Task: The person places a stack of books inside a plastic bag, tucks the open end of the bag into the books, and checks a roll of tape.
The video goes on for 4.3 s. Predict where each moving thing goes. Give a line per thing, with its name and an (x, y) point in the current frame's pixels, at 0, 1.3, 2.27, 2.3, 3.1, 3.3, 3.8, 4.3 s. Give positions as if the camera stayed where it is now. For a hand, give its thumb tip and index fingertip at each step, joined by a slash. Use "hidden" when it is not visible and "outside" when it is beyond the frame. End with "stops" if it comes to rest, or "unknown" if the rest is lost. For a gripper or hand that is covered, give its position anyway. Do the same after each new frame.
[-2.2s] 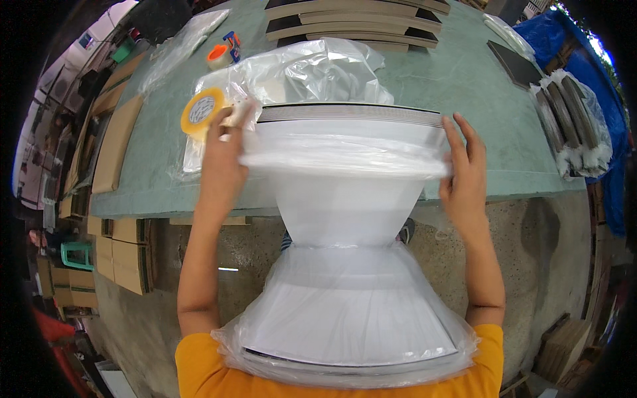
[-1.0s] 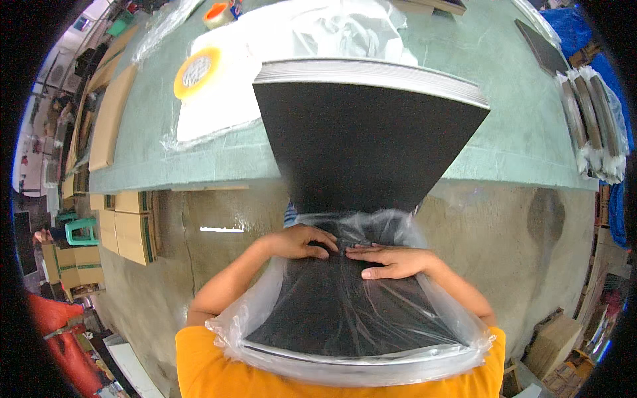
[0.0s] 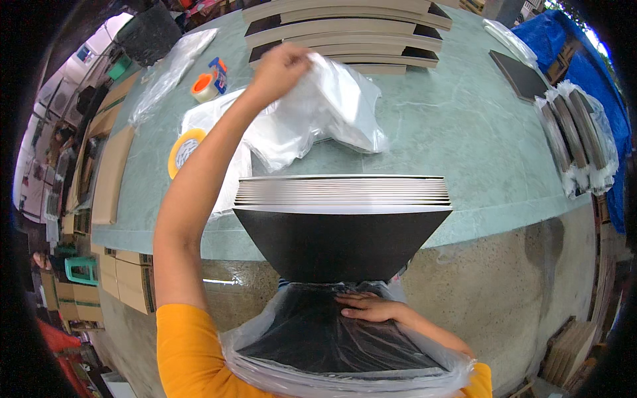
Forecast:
large book with black and white pages: (341, 273) (340, 302) stops
clear plastic bag: (343, 332) (336, 379) stops
bunch of clear plastic bags: (317, 111) (321, 291) (321, 294) (307, 293) (338, 286) (333, 277) (207, 279) (255, 277)
clear plastic bag: hidden hidden hidden hidden hidden hidden (365, 286) (364, 302)
left hand: (318, 75)/(318, 72) (285, 273)/(296, 261) (320, 285)/(320, 274) (301, 284)/(301, 274) (346, 300)/(342, 271) (346, 301)/(362, 279) (180, 266)/(176, 260) (364, 310)/(355, 300)
right hand: (345, 314)/(339, 299) (368, 299)/(359, 283) (418, 261)/(409, 271) (442, 256)/(431, 268) (366, 296)/(377, 282) (370, 290)/(371, 282) (429, 282)/(423, 279) (376, 299)/(371, 293)

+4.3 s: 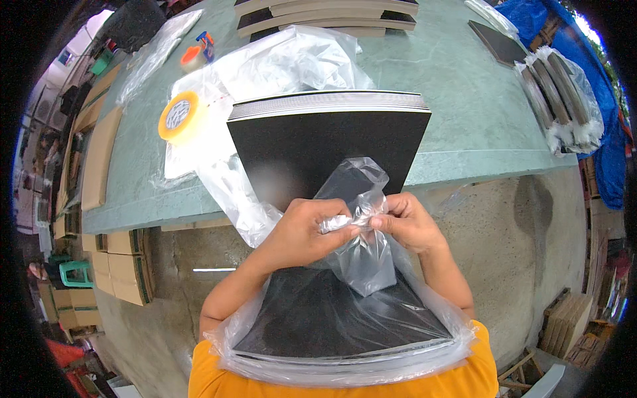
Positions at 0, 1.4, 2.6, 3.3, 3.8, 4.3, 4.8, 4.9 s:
large book with black and white pages: (336, 221) (336, 221) (336, 221) (337, 230) (333, 232) (330, 233) (335, 231) (335, 231)
bunch of clear plastic bags: (244, 204) (232, 203) (216, 206) (223, 203) (253, 227) (239, 248) (340, 193) (320, 190)
clear plastic bag: (358, 227) (362, 235) (321, 221) (334, 166) (339, 261) (339, 304) (341, 313) (341, 313)
left hand: (359, 235)/(349, 226) (338, 214)/(338, 213) (267, 267)/(260, 260) (208, 174)/(222, 143) (278, 243)/(274, 242) (315, 302)/(324, 294) (344, 207)/(333, 137) (315, 180)/(295, 125)
right hand: (371, 222)/(364, 219) (391, 239)/(370, 238) (398, 212)/(395, 199) (452, 178)/(452, 159) (391, 236)/(388, 233) (367, 301)/(349, 275) (347, 215)/(344, 178) (355, 223)/(349, 190)

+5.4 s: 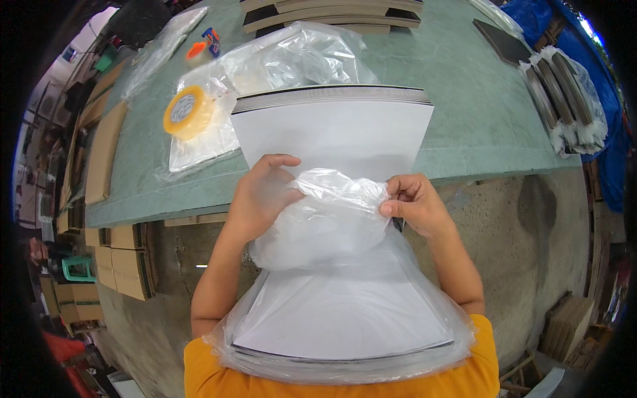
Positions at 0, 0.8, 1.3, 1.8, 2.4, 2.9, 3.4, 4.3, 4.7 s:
large book with black and white pages: (336, 225) (336, 225) (336, 225) (336, 225) (336, 225) (336, 225) (321, 227) (319, 224) (337, 226)
bunch of clear plastic bags: (320, 217) (347, 221) (227, 210) (241, 208) (289, 194) (228, 211) (230, 215) (231, 247) (238, 228)
clear plastic bag: hidden hidden (345, 215) (324, 198) (319, 234) (342, 231) (324, 146) (331, 287) (342, 298)
left hand: (299, 193)/(290, 159) (359, 227)/(358, 184) (202, 188)/(193, 174) (240, 169)/(224, 158) (316, 206)/(315, 191) (276, 259)/(278, 246) (212, 158)/(223, 114) (250, 287)/(266, 285) (330, 225)/(324, 221)
right hand: (384, 209)/(380, 194) (366, 203)/(365, 212) (418, 201)/(408, 196) (395, 217)/(393, 211) (354, 274)/(337, 260) (408, 256)/(404, 241) (448, 152)/(438, 109) (437, 250)/(412, 258) (349, 258)/(357, 248)

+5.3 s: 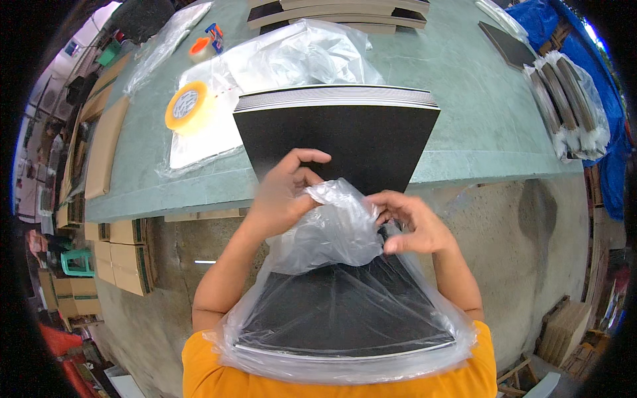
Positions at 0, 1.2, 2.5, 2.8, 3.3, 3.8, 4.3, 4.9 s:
bunch of clear plastic bags: (323, 227) (250, 206) (229, 214) (242, 205) (241, 204) (215, 233) (237, 245) (287, 195)
clear plastic bag: hidden (341, 187) (339, 225) (262, 171) (294, 158) (329, 233) (345, 315) (345, 315)
left hand: (328, 196)/(323, 157) (242, 174)/(236, 171) (281, 254)/(272, 245) (203, 140)/(194, 126) (215, 168)/(232, 133) (245, 221)/(261, 203) (266, 224)/(265, 219) (383, 160)/(382, 149)
right hand: (377, 253)/(367, 217) (406, 204)/(400, 212) (414, 226)/(408, 218) (424, 178)/(417, 152) (471, 163)/(459, 137) (445, 228)/(432, 210) (425, 210)/(417, 209) (310, 244)/(307, 261)

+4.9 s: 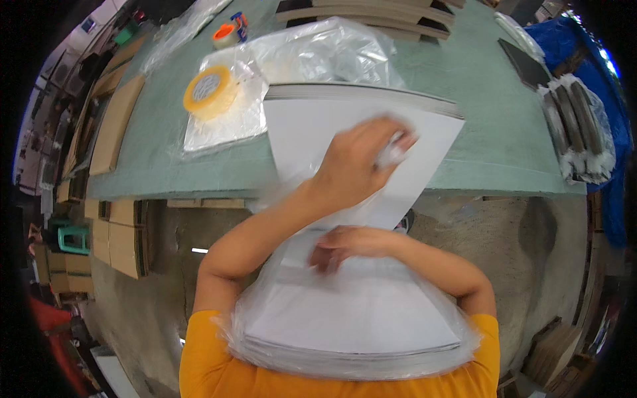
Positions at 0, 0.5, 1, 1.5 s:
bunch of clear plastic bags: (304, 189) (357, 214) (345, 202) (351, 203)
left hand: (400, 161)/(399, 150) (459, 266)/(481, 240) (378, 173)/(381, 156) (352, 174)/(345, 122)
right hand: (319, 241)/(314, 258) (379, 191)/(368, 201) (329, 278)/(336, 284) (369, 227)/(366, 213)

